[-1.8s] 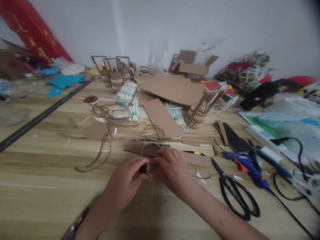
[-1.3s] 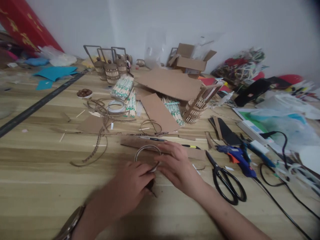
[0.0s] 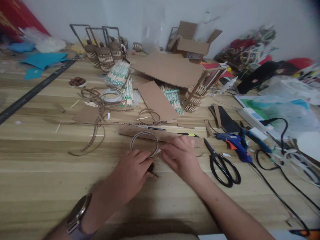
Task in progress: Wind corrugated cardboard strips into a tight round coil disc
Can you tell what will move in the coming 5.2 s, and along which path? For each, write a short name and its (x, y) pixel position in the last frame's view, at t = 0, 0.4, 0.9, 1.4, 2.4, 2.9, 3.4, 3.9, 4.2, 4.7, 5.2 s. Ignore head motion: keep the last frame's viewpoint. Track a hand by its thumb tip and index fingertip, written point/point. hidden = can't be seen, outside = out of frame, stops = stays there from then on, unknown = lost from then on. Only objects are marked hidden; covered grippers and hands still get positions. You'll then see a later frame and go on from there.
coiled cardboard disc: (150, 167) (146, 162) (153, 160) (154, 160) (155, 162) (153, 162) (152, 162) (152, 162) (152, 162) (154, 162) (156, 161)
thin roll of double-sided tape: (145, 145) (140, 141) stops
small white piece of tape: (158, 152) (179, 134) (162, 157) (160, 159) (160, 156) (158, 156) (157, 156) (156, 155) (156, 156) stops
left hand: (147, 169)/(151, 167) (146, 164)/(152, 162) (152, 162)/(159, 154) (156, 163)/(159, 154) (156, 165)/(160, 157) (152, 163)/(157, 157) (149, 161)/(156, 157) (146, 165)/(152, 150) (147, 164)/(155, 153) (153, 163)/(156, 161) (150, 160)/(153, 157)
right hand: (164, 149)/(162, 152) (180, 137)/(178, 139) (163, 156)/(164, 154) (161, 159)/(162, 158) (159, 159)/(160, 156) (157, 161)/(158, 155) (156, 160)/(156, 153) (157, 161)/(158, 161) (157, 162)/(153, 159) (160, 160)/(155, 159) (158, 162)/(158, 159)

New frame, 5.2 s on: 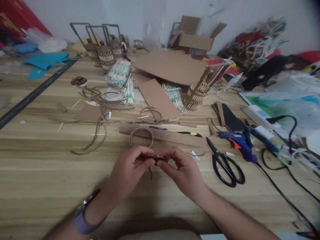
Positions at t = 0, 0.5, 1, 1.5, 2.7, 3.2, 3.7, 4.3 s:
small white piece of tape: (158, 157) (160, 155) (160, 155) (158, 154) (157, 156) (157, 156) (157, 155) (164, 159)
left hand: (151, 159)/(154, 156) (154, 160)/(153, 165) (158, 163)/(151, 164) (157, 158)/(148, 159) (157, 163)/(148, 161) (158, 163)/(148, 162) (157, 162)/(147, 160) (160, 165)/(151, 164)
right hand: (159, 161)/(159, 158) (159, 159)/(162, 157) (158, 160)/(162, 158) (166, 157)/(160, 158) (163, 158)/(161, 164) (163, 159)/(161, 164) (164, 158)/(160, 162) (171, 156)/(167, 160)

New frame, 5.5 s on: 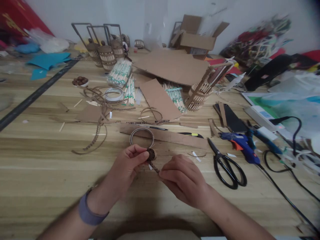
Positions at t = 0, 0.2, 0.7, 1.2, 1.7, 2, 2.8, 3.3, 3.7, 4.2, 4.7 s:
coiled cardboard disc: (151, 155) (150, 156) (157, 169) (159, 175) (160, 167) (160, 165) (138, 152) (101, 136) (118, 129) (154, 163) (152, 167)
long corrugated cardboard strip: (98, 131) (98, 131) (98, 131) (98, 131) (98, 131) (98, 131) (98, 131) (99, 120) (78, 104) (146, 110) (190, 140)
left hand: (152, 154)/(146, 154) (152, 155)/(145, 154) (156, 168)/(147, 168) (157, 173)/(151, 176) (159, 161)/(165, 162) (158, 166)/(161, 161) (138, 149)/(139, 148) (103, 132)/(102, 139) (119, 130)/(124, 124) (152, 162)/(155, 164) (148, 168)/(152, 167)
right hand: (162, 174)/(160, 179) (167, 173)/(162, 179) (169, 164)/(165, 170) (159, 171)/(167, 174) (161, 176)/(161, 168) (157, 167)/(159, 164) (158, 165)/(158, 163) (159, 168)/(156, 172) (161, 166)/(157, 172) (171, 161)/(164, 156) (182, 143)/(175, 139)

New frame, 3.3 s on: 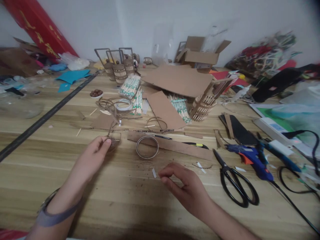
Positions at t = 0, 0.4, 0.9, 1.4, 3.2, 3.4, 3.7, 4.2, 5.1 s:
coiled cardboard disc: (111, 142) (128, 137) (158, 170) (156, 175) hidden hidden hidden (162, 172) (135, 118)
long corrugated cardboard strip: (111, 128) (101, 115) (152, 121) (193, 149) (175, 155) (175, 155) (175, 155) (176, 156) (179, 160)
long corrugated cardboard strip: (109, 107) (109, 107) (109, 107) (109, 107) hidden (109, 105) (129, 105) (150, 137) (173, 138)
left hand: (114, 139)/(112, 145) (129, 137)/(132, 132) (156, 169)/(159, 171) (152, 175)/(156, 175) unknown
right hand: (163, 176)/(160, 180) (165, 174)/(161, 179) (174, 169)/(167, 163) (185, 152)/(179, 148) (175, 157)/(168, 156) (175, 157)/(168, 156) (177, 155)/(170, 154) (175, 160)/(170, 147) unknown

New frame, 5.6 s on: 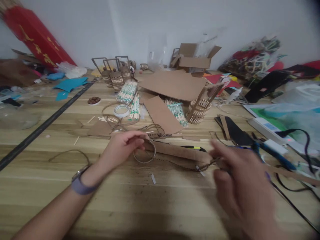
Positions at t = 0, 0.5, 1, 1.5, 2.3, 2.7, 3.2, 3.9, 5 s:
coiled cardboard disc: (144, 144) (164, 178) (163, 179) (163, 180) (160, 182) (159, 186) (160, 191) (161, 185) (165, 184)
long corrugated cardboard strip: (162, 141) (201, 167) (199, 166) (198, 164) (191, 165) (186, 162) (187, 163) (181, 153) (177, 148)
left hand: (144, 141)/(147, 138) (161, 178)/(163, 172) (160, 184)/(163, 178) (162, 183)/(165, 179) (161, 190)/(155, 177) (157, 193)/(153, 179) (155, 198)/(157, 180) (163, 196)/(158, 173) (151, 188)/(164, 182)
right hand: (202, 170)/(193, 147) (171, 177)/(167, 173) (168, 176)/(165, 173) (168, 178)/(162, 175) (162, 185)/(163, 189) (163, 187)/(164, 188) (168, 196)/(164, 192) (172, 192)/(165, 189) (175, 186)/(168, 184)

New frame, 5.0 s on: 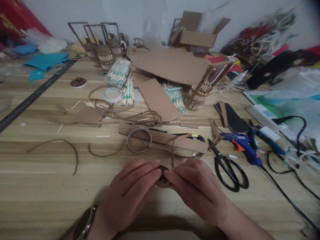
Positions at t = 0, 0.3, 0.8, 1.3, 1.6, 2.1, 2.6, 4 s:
coiled cardboard disc: (163, 176) (164, 180) (161, 179) (164, 185) (158, 171) (153, 170) (153, 169) (134, 173)
long corrugated cardboard strip: (178, 137) (184, 142) (181, 145) (182, 155) (190, 143) (184, 139) (215, 193) (188, 204)
left hand: (147, 180)/(162, 174) (148, 185)/(163, 179) (149, 181)/(164, 177) (149, 187)/(163, 186) (165, 182)/(157, 160) (156, 173)/(158, 164) (155, 178)/(158, 161) (135, 177)/(141, 168)
right hand: (175, 178)/(166, 177) (177, 182)/(166, 181) (175, 179)/(166, 178) (175, 182)/(169, 177) (180, 177)/(167, 172) (177, 185)/(160, 177) (168, 184)/(165, 172) (168, 141)/(169, 143)

